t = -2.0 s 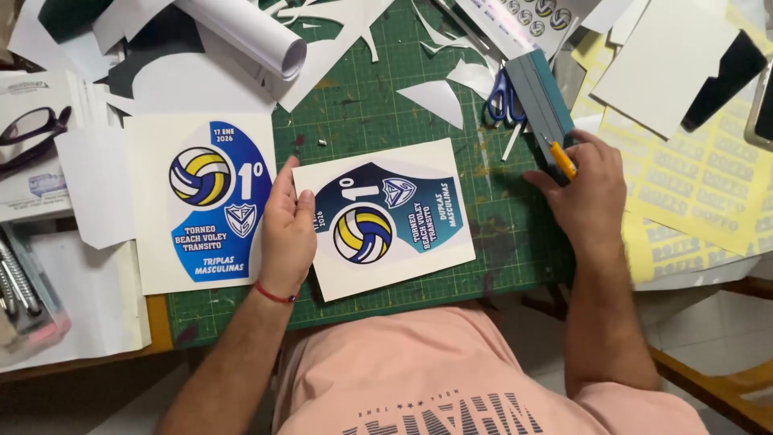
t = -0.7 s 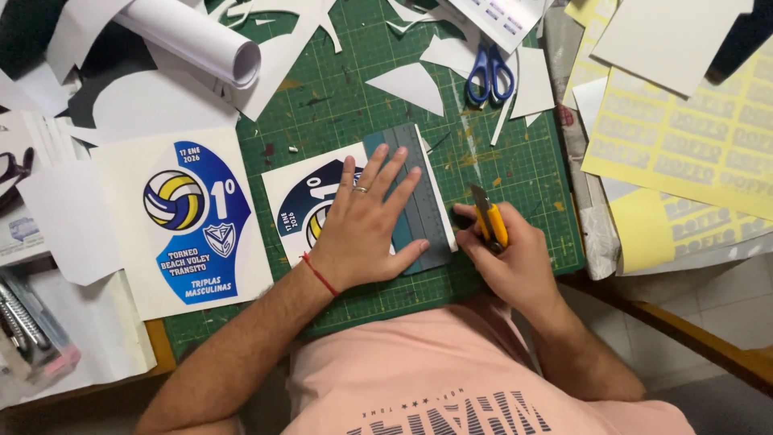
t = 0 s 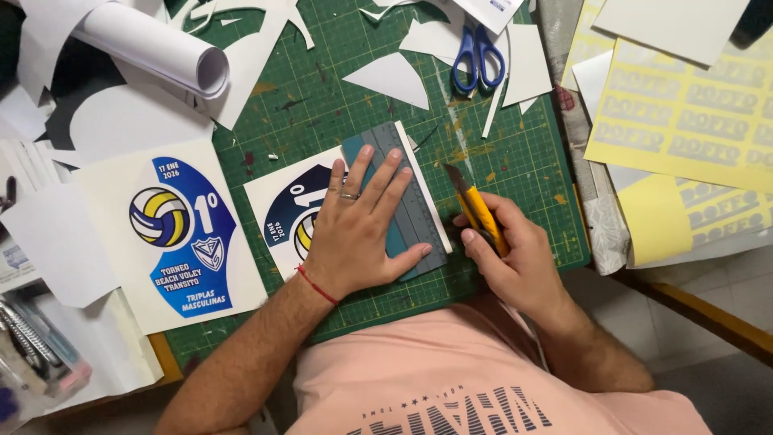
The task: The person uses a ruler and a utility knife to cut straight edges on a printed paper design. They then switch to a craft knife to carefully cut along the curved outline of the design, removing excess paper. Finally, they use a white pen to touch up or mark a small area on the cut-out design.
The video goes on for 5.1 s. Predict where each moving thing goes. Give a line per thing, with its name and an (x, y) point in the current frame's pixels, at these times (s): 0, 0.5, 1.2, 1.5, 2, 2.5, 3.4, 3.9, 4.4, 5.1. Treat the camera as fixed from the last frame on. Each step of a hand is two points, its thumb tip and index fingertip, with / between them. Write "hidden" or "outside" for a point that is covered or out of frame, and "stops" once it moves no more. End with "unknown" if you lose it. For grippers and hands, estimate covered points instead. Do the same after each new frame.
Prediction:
yellow utility knife: (478, 211) (481, 209) (452, 205) (435, 198) (443, 198) (476, 194) (433, 192) (424, 191) (424, 193) (437, 228)
right hand: (469, 233)/(469, 197) (486, 236)/(486, 185) (457, 233)/(454, 183) (442, 233)/(438, 189) (455, 230)/(449, 186) (492, 220)/(489, 180) (443, 226)/(438, 184) (433, 224)/(428, 182) (437, 230)/(427, 185) (451, 267)/(439, 225)

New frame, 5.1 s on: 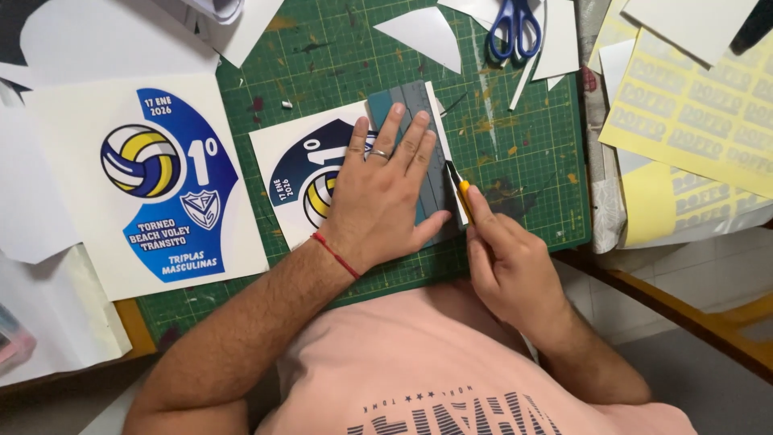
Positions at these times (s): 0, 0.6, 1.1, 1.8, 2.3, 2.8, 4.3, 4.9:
yellow utility knife: (464, 196) (478, 242) (467, 160) (453, 156) (458, 177) (473, 231) (452, 155) (470, 219)
right hand: (475, 236)/(468, 193) (491, 285)/(482, 237) (476, 193)/(475, 152) (464, 193)/(457, 147) (468, 220)/(463, 170) (483, 273)/(478, 227) (463, 196)/(456, 146) (479, 262)/(475, 212)

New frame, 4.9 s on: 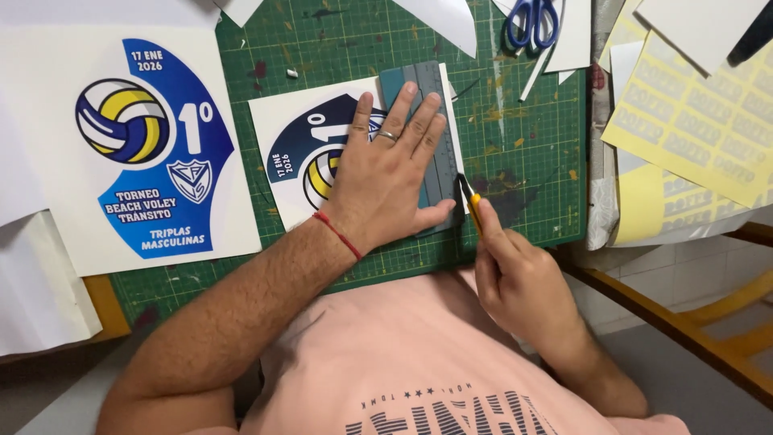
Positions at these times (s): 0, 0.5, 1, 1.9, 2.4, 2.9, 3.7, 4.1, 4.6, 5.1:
white sheet with dark teal volleyball design (Duplas): (361, 156) (361, 156) (363, 165) (361, 169) (386, 44) outside stops
white sheet with bright blue volleyball design (Triplas): (133, 147) (133, 147) (133, 147) (133, 147) (133, 147) (133, 147) (148, 176) (133, 143) (331, 180) (348, 190)
teal and grey ruler: (422, 147) (425, 150) (427, 151) (522, 105) (572, 96) (571, 111) (568, 111) (576, 102) (539, 134) (409, 178)
yellow utility knife: (475, 208) (494, 232) (459, 196) (568, 145) (630, 160) (630, 162) (630, 158) (632, 159) (610, 177) (457, 207)
left hand: (458, 204)/(445, 112) (460, 209)/(446, 115) (396, 206)/(371, 72) (396, 215)/(367, 67) outside (373, 86)/outside (195, 180)/(170, 53) (130, 48)/(109, 16) (230, 176)/(227, 165) (265, 189)/(175, 159)
right hand: (480, 252)/(482, 201) (515, 269)/(503, 219) (418, 220)/(471, 200) (510, 160)/(567, 162) (557, 159)/(590, 163) (557, 165)/(587, 167) (559, 165)/(584, 162) (564, 167)/(589, 167) (533, 191)/(561, 166) (421, 226)/(468, 209)

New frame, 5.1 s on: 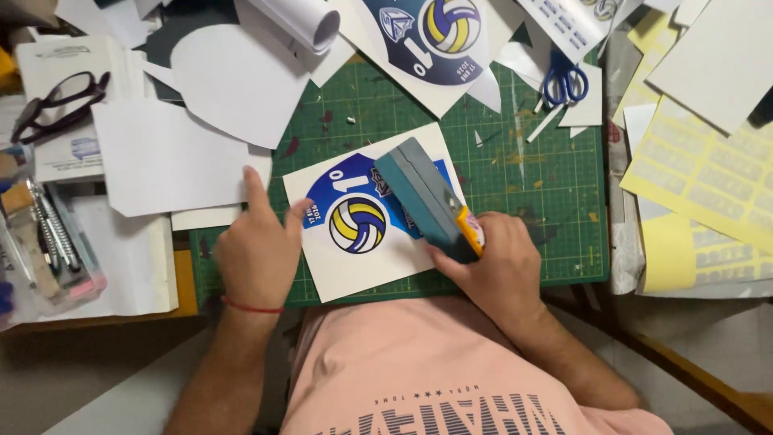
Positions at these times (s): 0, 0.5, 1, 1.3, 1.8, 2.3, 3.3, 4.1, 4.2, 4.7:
yellow utility knife: (469, 230) (498, 223) (483, 221) (485, 213) (482, 216) (505, 202) (519, 200) (520, 202) (521, 202) (504, 198)
left hand: (309, 200)/(247, 173) (421, 238)/(411, 183) (431, 202)/(380, 153) (418, 181)/(399, 205) (428, 221)/(429, 195) (416, 213)/(440, 202) (408, 209)/(443, 196) stops
right hand: (436, 245)/(478, 231) (469, 231)/(490, 237) (454, 227)/(475, 228) (454, 230)/(478, 229) (449, 229)/(473, 225) (474, 218)/(490, 218) (487, 216)/(495, 217) (487, 216)/(494, 216) (488, 215)/(495, 216) (503, 212)/(503, 173)

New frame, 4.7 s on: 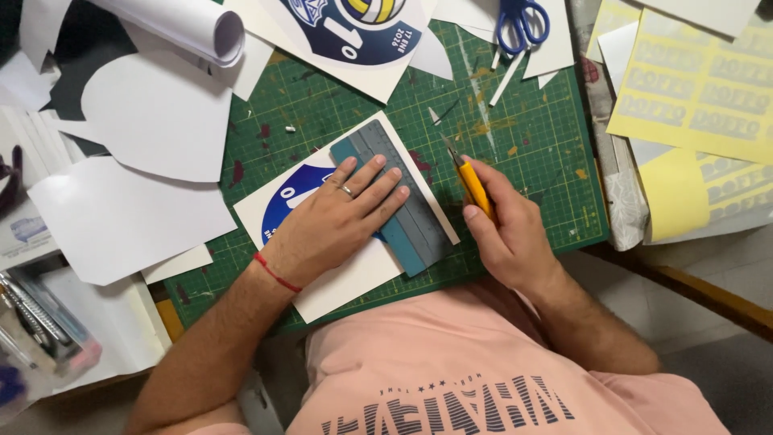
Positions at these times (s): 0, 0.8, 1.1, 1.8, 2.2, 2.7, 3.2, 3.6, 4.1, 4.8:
yellow utility knife: (472, 185) (416, 179) (414, 175) (418, 188) (434, 211) (454, 241) (416, 178) (405, 169) (411, 181) (443, 229)
right hand: (473, 200)/(466, 156) (421, 204)/(412, 168) (426, 207)/(414, 170) (435, 225)/(421, 183) (451, 251)/(434, 207) (467, 289)/(459, 237) (431, 214)/(417, 170) (420, 200)/(405, 162) (430, 218)/(412, 175) (463, 268)/(444, 223)

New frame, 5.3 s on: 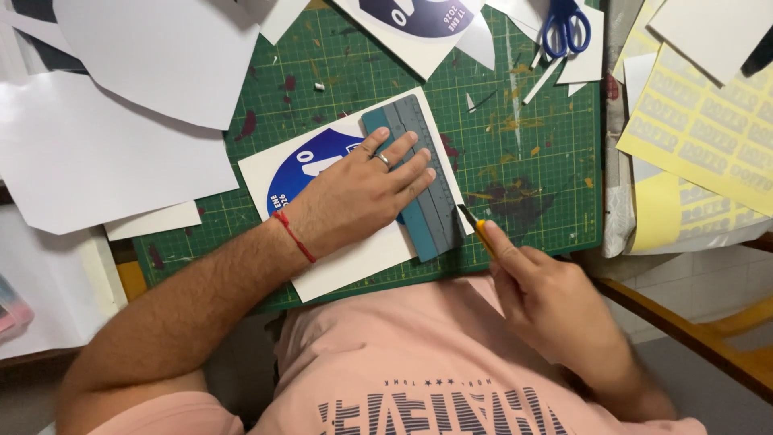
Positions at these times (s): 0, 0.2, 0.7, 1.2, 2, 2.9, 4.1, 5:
white sheet with bright blue volleyball design (Triplas): (358, 195) (358, 195) (358, 195) (358, 195) (358, 195) (358, 195) (358, 195) (385, 187)
teal and grey ruler: (412, 178) (412, 179) (411, 178) (412, 178) (412, 178) (414, 176) (165, 128) (165, 128)
yellow utility knife: (482, 231) (477, 177) (446, 154) (449, 153) (447, 159) (473, 229) (504, 229) (533, 224)
left hand: (399, 196)/(431, 173) (399, 197)/(431, 174) (403, 195)/(429, 174) (403, 194)/(429, 174) (403, 194)/(431, 174) (400, 196)/(431, 170) (327, 197)/(310, 167) (414, 215)/(346, 141)
right hand: (495, 274)/(485, 220) (488, 222)/(482, 170) (456, 194)/(450, 144) (458, 192)/(455, 144) (456, 197)/(451, 148) (484, 272)/(477, 221) (507, 265)/(504, 206) (546, 259)/(537, 194)

